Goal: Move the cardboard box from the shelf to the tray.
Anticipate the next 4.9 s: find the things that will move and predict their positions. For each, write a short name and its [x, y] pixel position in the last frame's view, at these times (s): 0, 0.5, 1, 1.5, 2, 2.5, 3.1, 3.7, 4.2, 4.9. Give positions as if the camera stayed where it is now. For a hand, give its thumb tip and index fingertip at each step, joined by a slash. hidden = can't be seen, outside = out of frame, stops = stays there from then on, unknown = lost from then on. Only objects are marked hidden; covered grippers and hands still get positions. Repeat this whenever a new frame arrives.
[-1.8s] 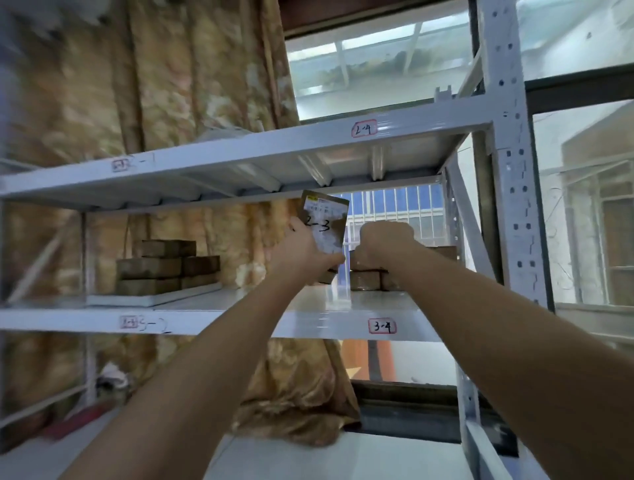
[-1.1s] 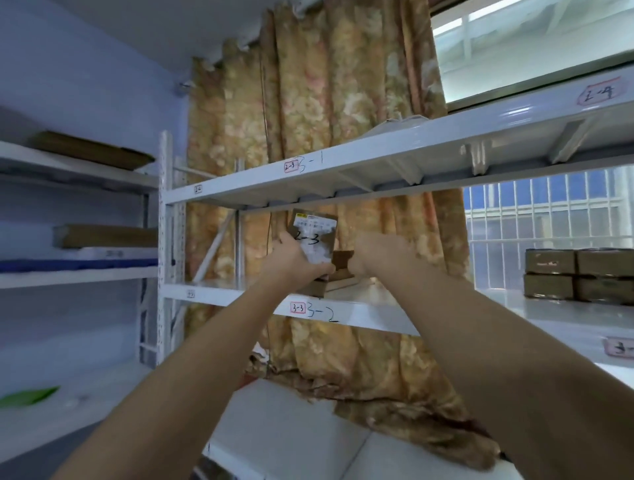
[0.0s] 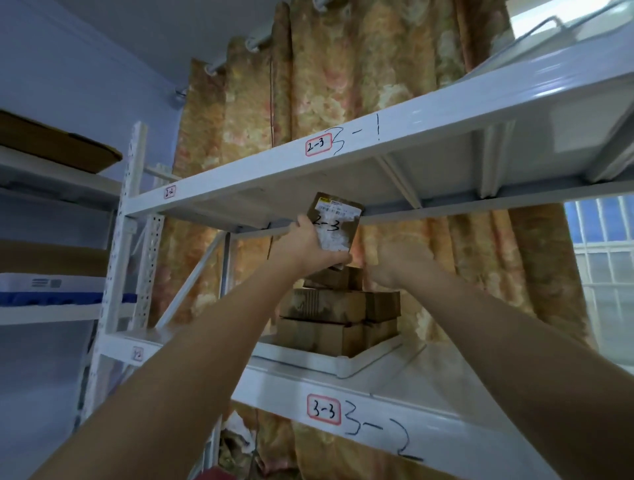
small cardboard box with white label: [333, 228] [363, 223] [392, 231] [381, 255] [383, 274] [384, 276] [383, 276] [371, 275] stops
left hand: [353, 258]/[308, 219] [365, 238]/[350, 225] [371, 235]/[369, 238] [358, 249]/[365, 251] [359, 254]/[360, 245] [332, 262]/[329, 271] [331, 257]/[334, 263] [400, 248]/[399, 251] [587, 316]/[576, 309] outside
right hand: [373, 269]/[381, 261] [363, 239]/[364, 241] [363, 255]/[365, 247] [355, 254]/[374, 256] [361, 270]/[378, 278] [360, 273]/[381, 274] [360, 279]/[384, 281] [424, 263]/[451, 256] outside outside

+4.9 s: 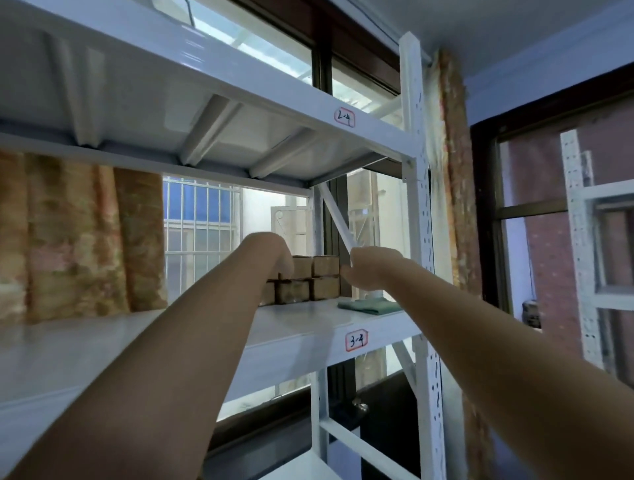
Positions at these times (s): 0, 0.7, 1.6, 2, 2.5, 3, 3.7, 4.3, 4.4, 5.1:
cardboard box marked 4-3004: [300, 267] [300, 267] [300, 267] [300, 267] [298, 269] [303, 253] [322, 228] [306, 240] [297, 240] hidden
cardboard box with red and yellow label: [326, 265] [326, 265] [326, 265] [326, 265] [328, 267] [325, 250] [345, 228] [344, 244] [341, 241] outside
left hand: [281, 271]/[270, 261] [308, 250]/[296, 244] [304, 243]/[288, 239] [307, 256]/[280, 250] [308, 256]/[282, 250] [314, 249]/[283, 241] [332, 244]/[286, 216] [323, 261]/[253, 230] [319, 265]/[240, 236] unknown
right hand: [349, 265]/[356, 263] [343, 234]/[347, 232] [331, 240]/[329, 232] [316, 244]/[314, 240] [314, 258]/[328, 268] [316, 242]/[319, 242] [334, 241]/[359, 222] [332, 264]/[361, 236] [329, 264]/[355, 233] unknown

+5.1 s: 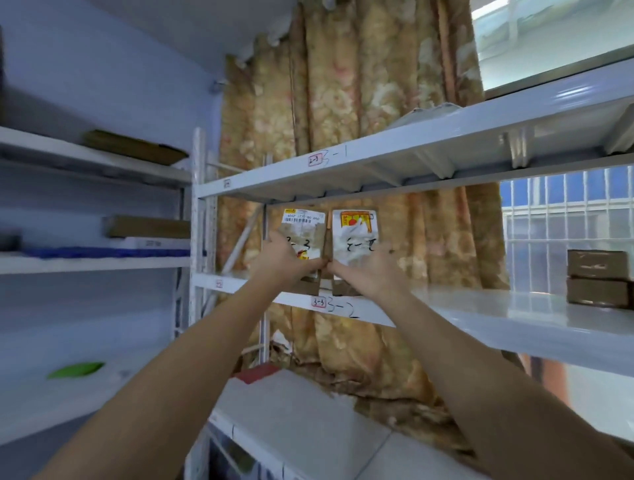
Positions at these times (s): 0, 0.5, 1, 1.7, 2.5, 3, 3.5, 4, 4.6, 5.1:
cardboard box marked 4-3004: [301, 247] [238, 250] [260, 231] [297, 216] [332, 234] [334, 235] stops
cardboard box with red and yellow label: [355, 249] [288, 251] [301, 230] [348, 211] [384, 219] [391, 214] [384, 202] [366, 201] [357, 213] [361, 221]
left hand: [326, 257]/[278, 236] [261, 261]/[221, 239] [277, 237]/[255, 225] [294, 220]/[293, 209] [316, 231]/[327, 227] [318, 236]/[330, 227] [324, 218]/[335, 207] [326, 207]/[332, 205] [327, 208]/[329, 213] [331, 212]/[333, 212]
right hand: [321, 260]/[382, 238] [256, 262]/[308, 242] [271, 236]/[312, 223] [311, 219]/[335, 216] [342, 226]/[356, 217] [340, 215]/[363, 215] [336, 201]/[341, 207] [331, 188]/[348, 196] [329, 207]/[343, 213] [335, 211]/[346, 216]

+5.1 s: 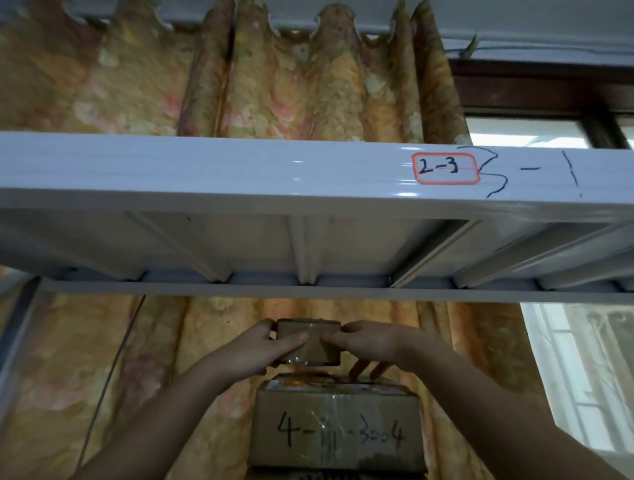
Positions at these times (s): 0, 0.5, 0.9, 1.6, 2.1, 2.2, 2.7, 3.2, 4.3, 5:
cardboard box with red and yellow label: [308, 342] [301, 355] [312, 348] stops
left hand: [309, 329]/[295, 328] [308, 348]/[291, 343] [271, 316]/[256, 322] [502, 363]/[470, 346] outside outside outside outside outside outside
right hand: [321, 330]/[328, 339] [318, 343]/[330, 356] [344, 330]/[357, 330] [510, 404]/[515, 360] outside outside outside outside outside outside

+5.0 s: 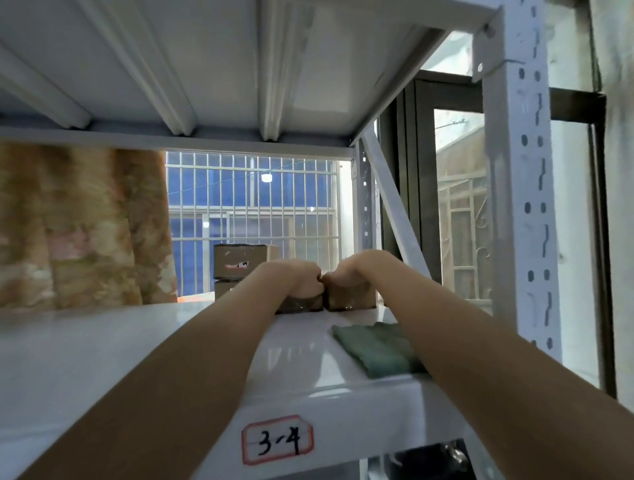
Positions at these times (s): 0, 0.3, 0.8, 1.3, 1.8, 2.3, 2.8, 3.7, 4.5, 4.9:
small taped cardboard box: [351, 294] [353, 293] [352, 296] [356, 272] [345, 246] [292, 247] outside hidden hidden outside
left hand: [318, 285]/[313, 282] [318, 291]/[314, 288] [316, 292]/[314, 284] [335, 279]/[330, 254] [312, 265]/[304, 240] [272, 286]/[271, 274] outside unknown
right hand: [324, 274]/[342, 293] [323, 281]/[346, 287] [323, 282]/[344, 288] [326, 259]/[363, 250] [318, 239]/[365, 212] [255, 237]/[320, 193] outside unknown

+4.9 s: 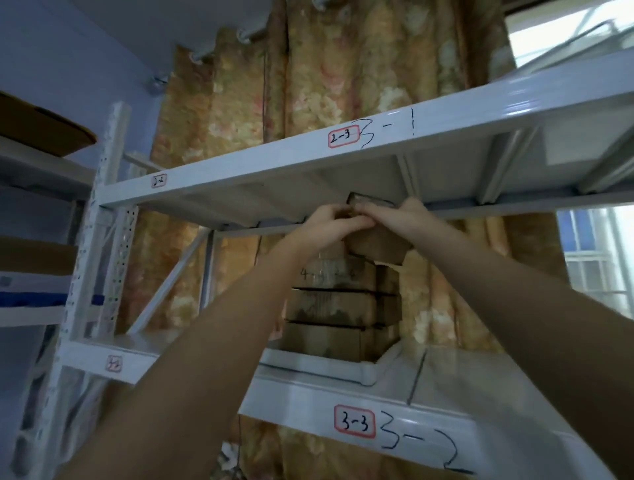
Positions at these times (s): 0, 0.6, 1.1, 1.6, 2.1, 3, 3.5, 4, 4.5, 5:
small taped cardboard box: [376, 231] [374, 227] [373, 235] [369, 232] [369, 248] stops
left hand: [372, 222]/[361, 214] [351, 226]/[354, 215] [325, 227]/[330, 226] [335, 230]/[336, 225] [344, 233]/[346, 244] [344, 231]/[348, 244] [343, 226]/[346, 236] [329, 228]/[338, 225] [415, 243]/[421, 247] outside
right hand: [352, 202]/[378, 216] [355, 216]/[374, 214] [336, 223]/[372, 219] [348, 225]/[369, 222] [342, 238]/[365, 241] [365, 237]/[374, 238] [359, 227]/[374, 230] [369, 230]/[389, 235] [443, 249]/[465, 255] outside

